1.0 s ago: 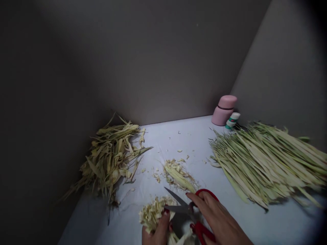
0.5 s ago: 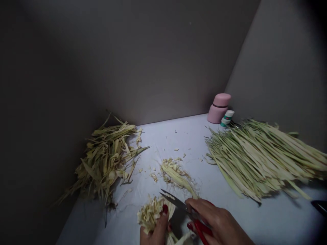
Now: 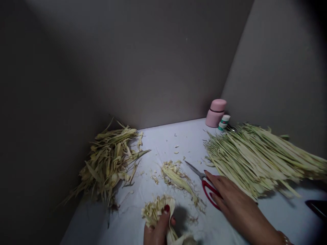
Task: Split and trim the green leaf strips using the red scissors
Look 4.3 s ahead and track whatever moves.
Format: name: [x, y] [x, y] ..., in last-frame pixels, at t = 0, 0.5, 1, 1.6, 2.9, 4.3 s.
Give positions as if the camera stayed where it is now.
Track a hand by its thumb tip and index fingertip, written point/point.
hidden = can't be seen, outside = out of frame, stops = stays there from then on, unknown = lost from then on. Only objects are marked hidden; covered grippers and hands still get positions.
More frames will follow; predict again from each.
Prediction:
red-handled scissors: [205, 181] [212, 185] stops
small bundle of pale green leaf strips: [165, 222] [172, 224] [169, 224] [155, 223] [173, 225] [153, 225]
right hand: [213, 190]/[205, 174] [185, 215]/[184, 220] [189, 202]/[186, 207] [187, 215]/[181, 209] [184, 223]/[186, 221] [186, 242]/outside

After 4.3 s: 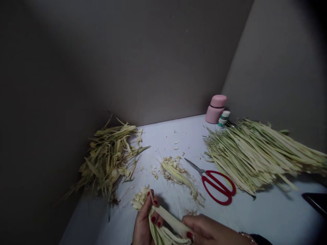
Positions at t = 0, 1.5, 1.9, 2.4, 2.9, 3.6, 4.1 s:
small bundle of pale green leaf strips: [152, 218] [176, 217] [175, 215] [163, 216] [150, 218] [152, 217] [148, 216]
right hand: [185, 233]/[184, 243] [182, 213]/[184, 219] [182, 213]/[181, 212] [183, 217]/[181, 222] [182, 210]/[180, 215] [186, 234]/[186, 242] [194, 203]/[190, 216]

